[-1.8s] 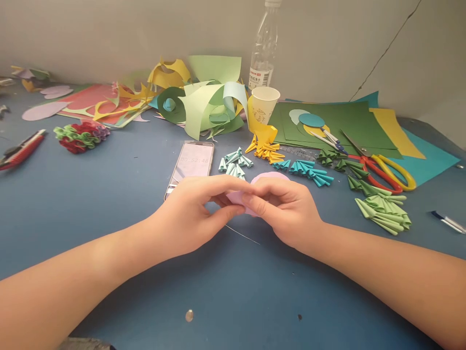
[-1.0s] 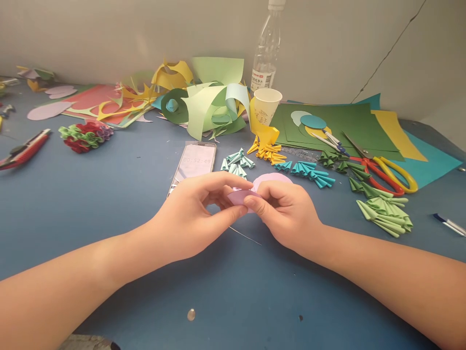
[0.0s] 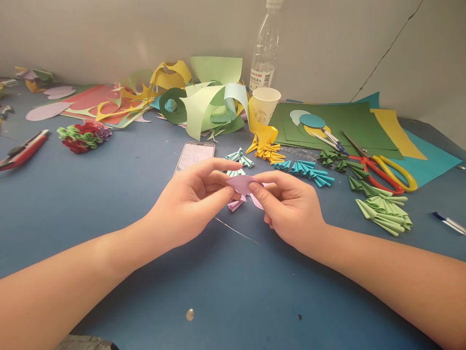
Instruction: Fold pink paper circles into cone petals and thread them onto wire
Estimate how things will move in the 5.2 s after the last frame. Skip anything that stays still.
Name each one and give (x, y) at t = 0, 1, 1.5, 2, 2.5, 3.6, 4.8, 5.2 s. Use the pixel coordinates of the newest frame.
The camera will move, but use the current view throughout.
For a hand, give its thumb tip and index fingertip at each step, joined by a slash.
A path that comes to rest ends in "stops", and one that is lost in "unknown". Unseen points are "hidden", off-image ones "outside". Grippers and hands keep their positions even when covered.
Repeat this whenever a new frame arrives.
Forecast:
pink paper circle: (241, 185) (247, 185) (245, 196) (244, 196) (245, 196) (243, 171) (239, 216) (246, 246)
thin metal wire: (237, 231) (237, 231) (237, 231) (237, 231) (237, 231) (237, 231) (265, 259) (252, 272)
left hand: (239, 191)/(242, 171) (252, 204)/(244, 197) (259, 216)/(248, 203) (250, 204)/(246, 212) (249, 204)/(250, 216) (237, 176)/(242, 188) (247, 226)/(237, 202) (271, 275)/(244, 234)
right hand: (250, 189)/(248, 188) (251, 197)/(250, 197) (242, 203)/(245, 200) (242, 204)/(245, 199) (245, 198)/(252, 208) (251, 198)/(254, 220) (275, 283)/(285, 293) (254, 295)/(261, 297)

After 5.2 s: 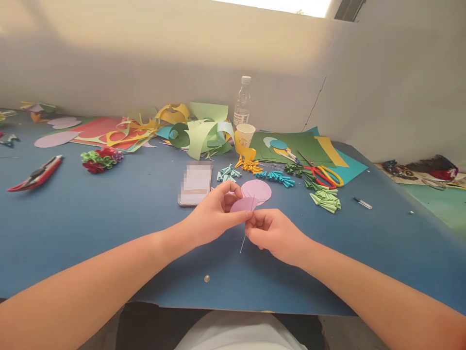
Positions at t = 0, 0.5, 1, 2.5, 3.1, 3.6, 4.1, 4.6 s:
pink paper circle: (243, 205) (244, 210) (246, 212) (246, 215) (244, 214) stops
left hand: (255, 213)/(241, 201) (255, 220)/(249, 214) (256, 223)/(252, 225) (259, 224)/(256, 229) (257, 224)/(252, 228) (256, 218)/(252, 226) (255, 217)/(248, 226) (259, 219)/(250, 227)
right hand: (249, 239)/(253, 239) (257, 216)/(256, 213) (255, 218)/(254, 216) (256, 220)/(256, 221) (254, 217)/(254, 221) (252, 212)/(252, 220) (252, 214)/(255, 221) (255, 215)/(261, 221)

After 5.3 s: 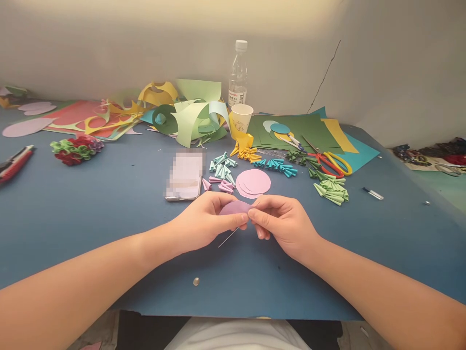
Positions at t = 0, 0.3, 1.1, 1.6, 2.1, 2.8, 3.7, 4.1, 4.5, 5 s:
thin metal wire: (237, 229) (235, 230) (232, 231) (236, 233) (240, 232) (228, 233) (240, 234) (233, 233) (224, 233) (232, 234)
left hand: (254, 217)/(245, 225) (250, 223)/(245, 224) (251, 216)/(242, 223) (252, 226)/(246, 225) (254, 228)/(246, 228) (250, 222)/(242, 219) (256, 225)/(245, 227) (254, 218)/(244, 225) (253, 220)/(244, 224) (252, 228)/(237, 229)
right hand: (247, 214)/(251, 220) (249, 213)/(252, 219) (250, 209)/(250, 215) (249, 213)/(255, 221) (251, 215)/(259, 223) (249, 213)/(254, 219) (252, 216)/(261, 221) (251, 218)/(255, 218) (249, 220)/(255, 220) (251, 217)/(262, 223)

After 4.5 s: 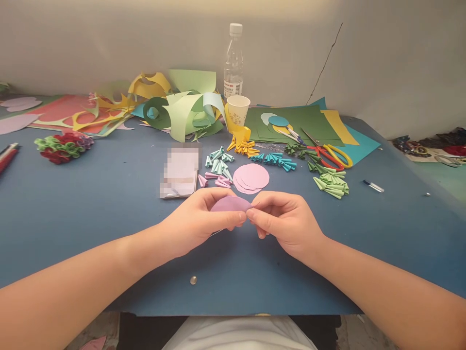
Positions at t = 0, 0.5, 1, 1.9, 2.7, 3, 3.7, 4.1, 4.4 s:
thin metal wire: (220, 231) (228, 232) (229, 228) (233, 229) hidden hidden hidden hidden (226, 228)
left hand: (250, 218)/(241, 221) (250, 226)/(234, 227) (250, 216)/(240, 224) (254, 222)/(244, 228) (239, 218)/(228, 228) (243, 215)/(226, 225) (246, 217)/(226, 226) (246, 213)/(222, 222) (246, 214)/(236, 222)

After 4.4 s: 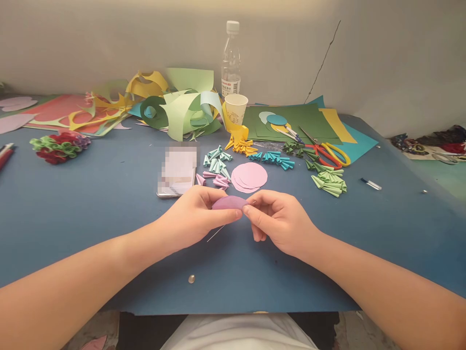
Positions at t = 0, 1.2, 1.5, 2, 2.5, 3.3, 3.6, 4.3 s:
thin metal wire: (223, 227) (217, 232) (216, 233) (217, 233) (218, 233) (224, 230) (227, 233) (228, 232)
left hand: (243, 212)/(234, 221) (239, 213)/(217, 222) (244, 212)/(230, 220) (241, 217)/(221, 222) (243, 213)/(228, 222) (247, 211)/(237, 220) (248, 216)/(231, 226) (247, 217)/(227, 225)
right hand: (243, 210)/(246, 215) (240, 206)/(246, 215) (242, 209)/(245, 210) (241, 213)/(246, 195) (243, 210)/(244, 197) (243, 208)/(247, 197) (242, 210)/(248, 199) (242, 210)/(247, 201)

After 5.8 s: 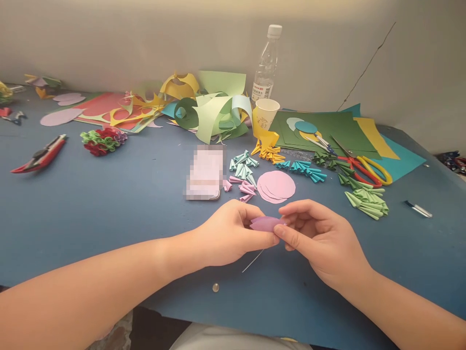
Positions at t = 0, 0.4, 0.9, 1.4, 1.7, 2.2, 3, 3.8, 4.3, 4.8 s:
pink paper circle: (267, 224) (264, 222) (267, 227) (266, 223) (269, 220) (269, 219) (269, 226) (273, 223) (270, 210) (258, 195)
thin metal wire: (261, 251) (247, 253) (258, 256) (254, 252) (251, 251) (245, 253) hidden hidden (264, 239) (279, 230)
left hand: (285, 242)/(256, 240) (274, 234)/(252, 237) (277, 239)/(256, 241) (273, 236)/(255, 239) (275, 233)/(257, 238) (273, 235)/(257, 240) (270, 238)/(254, 244) (277, 233)/(255, 242) (283, 223)/(279, 234) (269, 205)/(260, 216)
right hand: (274, 225)/(280, 218) (275, 225)/(278, 219) (274, 226)/(280, 224) (277, 225)/(279, 219) (276, 224)/(282, 221) (278, 226)/(279, 217) (275, 227)/(279, 227) (279, 222)/(278, 226) (267, 229)/(276, 202) (278, 228)/(273, 227)

